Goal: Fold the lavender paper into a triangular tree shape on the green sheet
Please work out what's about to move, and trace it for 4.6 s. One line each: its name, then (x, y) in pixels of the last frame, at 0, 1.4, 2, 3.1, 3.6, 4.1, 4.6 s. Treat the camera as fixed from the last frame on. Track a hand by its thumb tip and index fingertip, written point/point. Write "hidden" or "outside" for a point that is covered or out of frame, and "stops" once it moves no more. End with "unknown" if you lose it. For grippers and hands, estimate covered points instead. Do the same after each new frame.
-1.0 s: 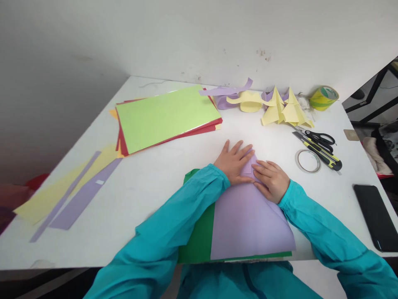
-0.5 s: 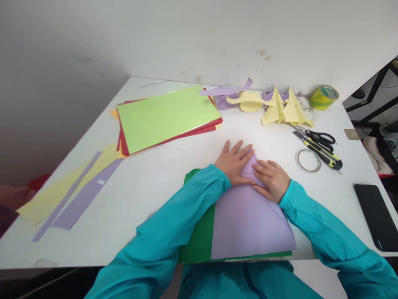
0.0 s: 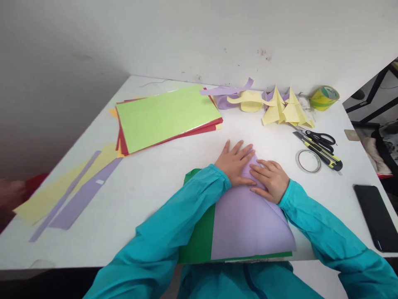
right hand: (251, 189)/(248, 172) (256, 179)/(253, 164) (254, 178)/(252, 161) (258, 178)/(255, 165) (258, 180)/(256, 167) (260, 177)/(259, 169) (254, 172)/(255, 159)

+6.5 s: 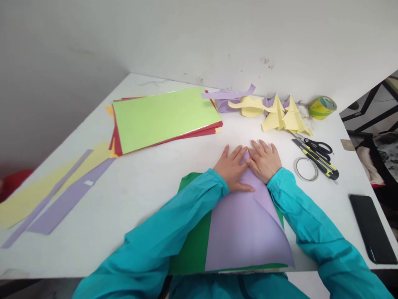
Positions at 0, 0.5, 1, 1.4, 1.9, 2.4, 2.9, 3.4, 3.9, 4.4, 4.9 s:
right hand: (247, 159)/(247, 149) (247, 164)/(249, 153) (248, 161)/(248, 151) (247, 160)/(248, 150) (246, 163)/(248, 151) (255, 151)/(255, 144) (248, 146)/(252, 138) (247, 150)/(249, 138) (248, 147)/(249, 138) (248, 151)/(248, 139) (248, 154)/(249, 139)

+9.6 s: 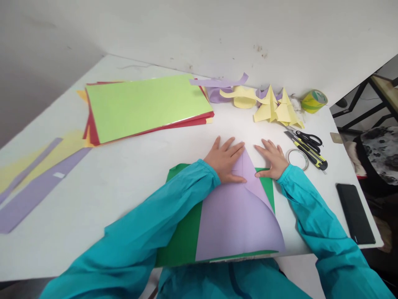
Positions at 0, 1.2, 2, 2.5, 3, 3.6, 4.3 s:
right hand: (254, 177)/(254, 146) (260, 194)/(257, 154) (265, 205)/(260, 161) (268, 210)/(260, 163) (257, 174)/(257, 156) (257, 188)/(258, 158) (269, 212)/(262, 165)

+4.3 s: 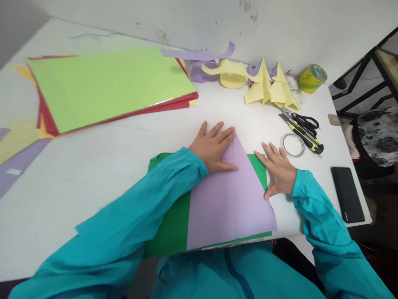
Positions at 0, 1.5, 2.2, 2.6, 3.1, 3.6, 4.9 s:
folded lavender paper sheet: (229, 199) (229, 199) (226, 192) stops
right hand: (263, 198)/(255, 151) (262, 193)/(254, 158) (250, 165)/(253, 145) (248, 170)/(250, 144) (262, 193)/(254, 155) (269, 201)/(252, 160) (248, 164)/(244, 158)

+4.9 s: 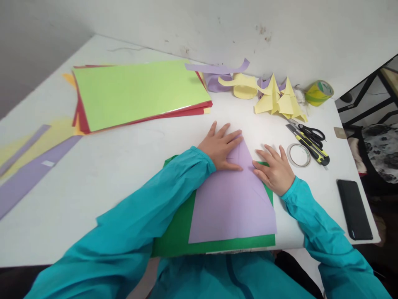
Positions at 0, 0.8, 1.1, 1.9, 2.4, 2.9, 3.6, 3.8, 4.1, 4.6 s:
right hand: (255, 171)/(251, 165) (264, 186)/(267, 194) (266, 188)/(269, 194) (260, 186)/(259, 158) (261, 184)/(259, 160) (263, 190)/(259, 160) (267, 198)/(259, 161) (267, 197)/(259, 161) (263, 196)/(259, 160) (271, 209)/(259, 162)

